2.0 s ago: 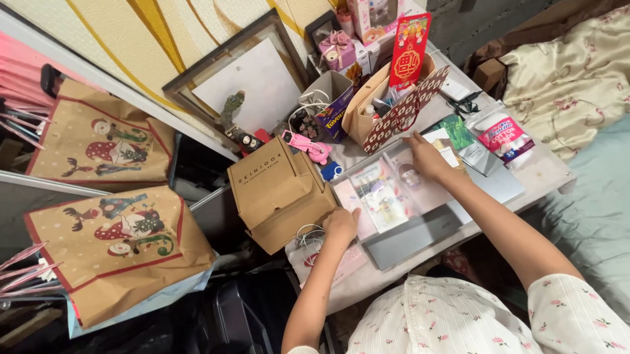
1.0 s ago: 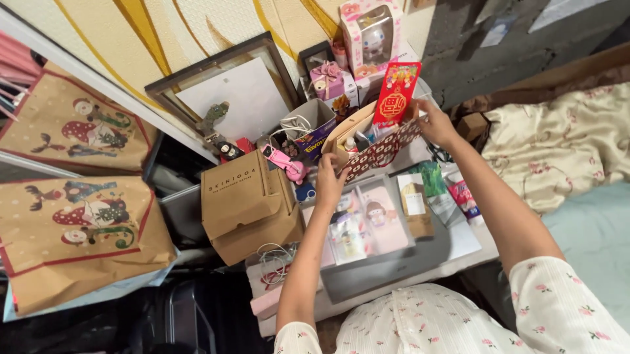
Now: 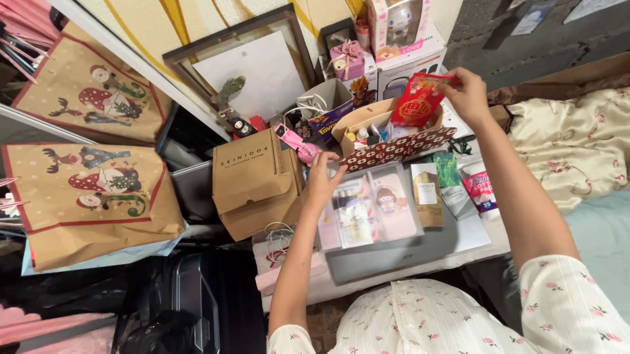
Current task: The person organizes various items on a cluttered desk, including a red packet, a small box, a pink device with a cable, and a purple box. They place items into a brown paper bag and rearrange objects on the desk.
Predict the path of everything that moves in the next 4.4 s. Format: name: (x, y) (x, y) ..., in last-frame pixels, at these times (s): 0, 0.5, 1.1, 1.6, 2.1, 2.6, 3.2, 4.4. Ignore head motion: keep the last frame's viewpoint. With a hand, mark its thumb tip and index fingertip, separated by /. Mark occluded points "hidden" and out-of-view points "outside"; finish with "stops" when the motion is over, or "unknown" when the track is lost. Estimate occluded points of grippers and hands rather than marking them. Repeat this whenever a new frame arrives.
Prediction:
clear plastic pouch with pink stationery: (368, 207) (368, 207) (368, 207) (357, 211) (360, 213) (357, 213) (376, 191) (430, 37)
red envelope with gold print: (420, 100) (489, 139) (454, 188) stops
left hand: (344, 166)/(338, 158) (354, 167)/(353, 163) (396, 218)/(398, 210) (323, 208)/(318, 195) (316, 225)/(310, 218) (320, 220)/(315, 227) (320, 204)/(319, 205) (378, 60)/(364, 63)
right hand: (441, 85)/(445, 85) (487, 169)/(521, 156) (454, 225)/(497, 224) (394, 199)/(402, 179) (392, 172)/(403, 171) (384, 172)/(394, 173) (406, 148)/(411, 146) outside

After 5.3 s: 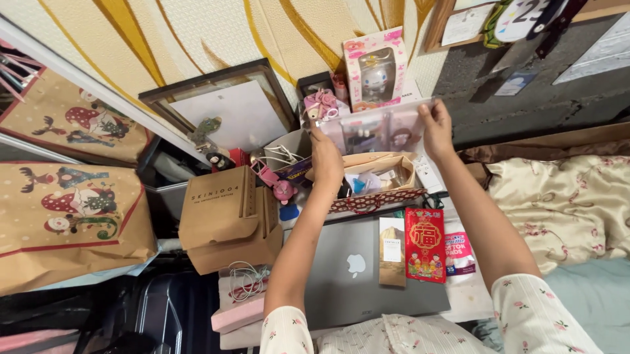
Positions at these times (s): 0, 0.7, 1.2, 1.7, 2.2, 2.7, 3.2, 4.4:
clear plastic pouch with pink stationery: (377, 132) (369, 140) (364, 144) (354, 138) stops
brown paper bag with red patterned side: (372, 183) (372, 183) (365, 187) (350, 183) stops
red envelope with gold print: (425, 245) (425, 245) (425, 245) (425, 245) (425, 245) (425, 245) (425, 245) (408, 222)
small tan and white box: (392, 252) (392, 252) (392, 252) (392, 252) (365, 243) (308, 249) (285, 260) (286, 269)
left hand: (334, 146)/(313, 127) (332, 156)/(328, 136) (334, 182)/(336, 173) (307, 215)/(301, 203) (328, 254)/(328, 244) (307, 274)/(307, 258) (294, 275)/(283, 250) (357, 278)/(356, 261)
right hand: (416, 105)/(418, 107) (399, 117)/(402, 122) (409, 132)/(410, 127) (417, 193)/(425, 178) (359, 256)/(377, 227) (311, 265)/(321, 236) (308, 255)/(316, 238) (399, 249)/(416, 228)

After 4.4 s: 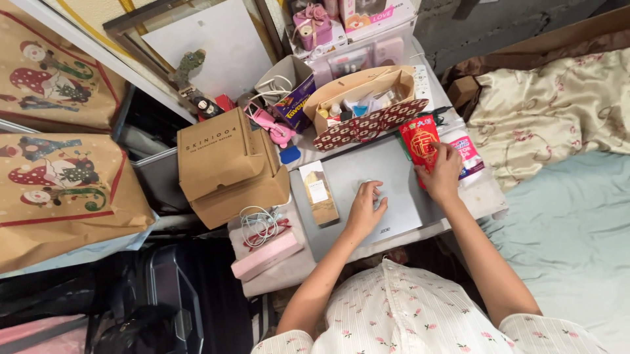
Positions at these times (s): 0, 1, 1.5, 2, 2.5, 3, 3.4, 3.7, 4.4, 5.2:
red envelope with gold print: (421, 144) (286, 137) (294, 141) (310, 136) (341, 143) stops
purple Cadbury Favourites box: (288, 92) (288, 92) (288, 92) (288, 92) (288, 92) (288, 92) (288, 92) (288, 92) (289, 93) (297, 114)
left hand: (384, 201)/(380, 185) (279, 150)/(267, 142) (284, 145)/(275, 138) (298, 138)/(296, 132) (340, 153)/(329, 142) (321, 151)/(314, 144) (318, 150)/(313, 146) (310, 145)/(303, 142) (284, 112)/(276, 104) (250, 125)/(248, 130)
right hand: (418, 169)/(434, 144) (356, 194)/(360, 161) (358, 189)/(364, 158) (362, 186)/(371, 156) (359, 156)/(367, 128) (376, 132)/(376, 127) (374, 132)/(375, 124) (370, 140)/(380, 122) (361, 159)/(370, 142) (349, 137)/(364, 104)

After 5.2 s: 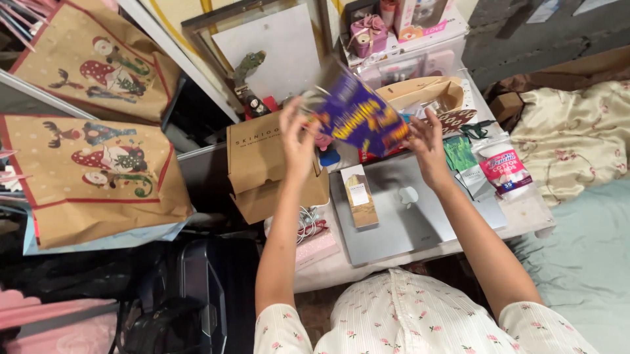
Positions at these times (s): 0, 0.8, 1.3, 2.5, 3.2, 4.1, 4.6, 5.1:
purple Cadbury Favourites box: (356, 114) (422, 178) (431, 172) (448, 171) (448, 170) (457, 166) (455, 152) (457, 155)
coiled white cable: (313, 100) (313, 100) (402, 166) (327, 119) (344, 112) stops
red pen: hidden hidden hidden (448, 165) hidden (466, 154) (390, 148) (395, 181)
left hand: (318, 120)/(314, 125) (401, 185)/(408, 166) (379, 160)/(390, 157) (337, 142)/(301, 117) (451, 177)/(465, 180) (473, 158)/(489, 156) (397, 148)/(363, 112) (403, 177)/(386, 157)
right hand: (414, 138)/(428, 108) (445, 196)/(440, 158) (449, 192)/(453, 152) (458, 190)/(467, 153) (455, 190)/(464, 150) (459, 183)/(466, 146) (460, 180)/(470, 144) (462, 185)/(474, 146)

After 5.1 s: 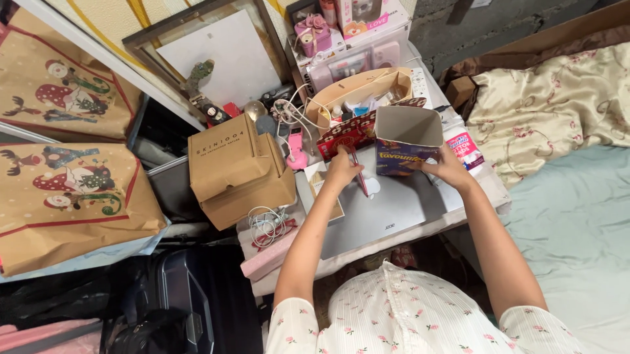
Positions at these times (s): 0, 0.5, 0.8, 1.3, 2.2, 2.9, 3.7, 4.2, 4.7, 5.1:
purple Cadbury Favourites box: (408, 142) (400, 148) (388, 161) (380, 160) (387, 161) (378, 161) (405, 151) (388, 151) stops
left hand: (363, 168)/(345, 150) (379, 175)/(364, 140) (381, 182)/(365, 160) (386, 174)/(351, 150) (378, 174)/(365, 157) (366, 174)/(349, 158) (381, 176)/(371, 158) (370, 183)/(357, 168) (326, 180)/(319, 170) (286, 196)/(278, 187)
right hand: (412, 170)/(419, 131) (409, 169)/(413, 133) (403, 167)/(400, 142) (391, 167)/(388, 147) (404, 165)/(407, 156) (391, 168)/(402, 153) (419, 172)/(431, 134) (395, 184)/(397, 152) (404, 171)/(445, 133) (379, 184)/(396, 164)

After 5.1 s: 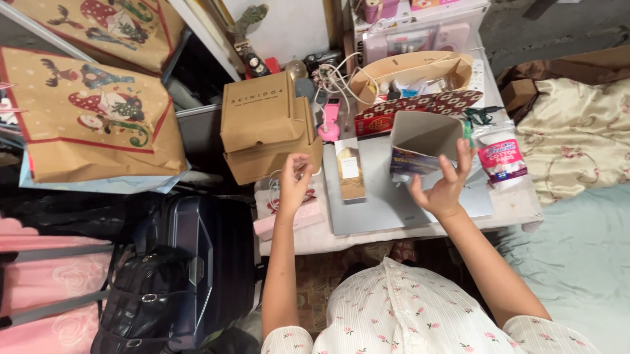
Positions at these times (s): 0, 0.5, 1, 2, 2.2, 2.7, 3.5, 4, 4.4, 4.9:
purple Cadbury Favourites box: (425, 144) (425, 144) (425, 144) (425, 144) (425, 144) (425, 144) (424, 153) (423, 157) (420, 158) (422, 144)
long pale pink case: (300, 217) (300, 217) (288, 219) (288, 194) (299, 189) (375, 135) (473, 97) (465, 96) (469, 102) (470, 116)
left hand: (311, 167)/(306, 156) (290, 176)/(284, 168) (290, 231)/(286, 208) (289, 187)/(301, 173) (293, 185)/(294, 153) (355, 145)/(364, 107) (430, 134)/(434, 96) (439, 144)/(419, 110) (444, 152)/(416, 117) (420, 159)/(407, 140)
right hand: (413, 174)/(438, 157) (381, 183)/(389, 165) (309, 225)/(308, 199) (314, 193)/(310, 168) (331, 185)/(327, 159) (402, 137)/(412, 100) (459, 116)/(510, 63) (455, 120)/(472, 82) (455, 116)/(488, 80) (452, 135)/(474, 85)

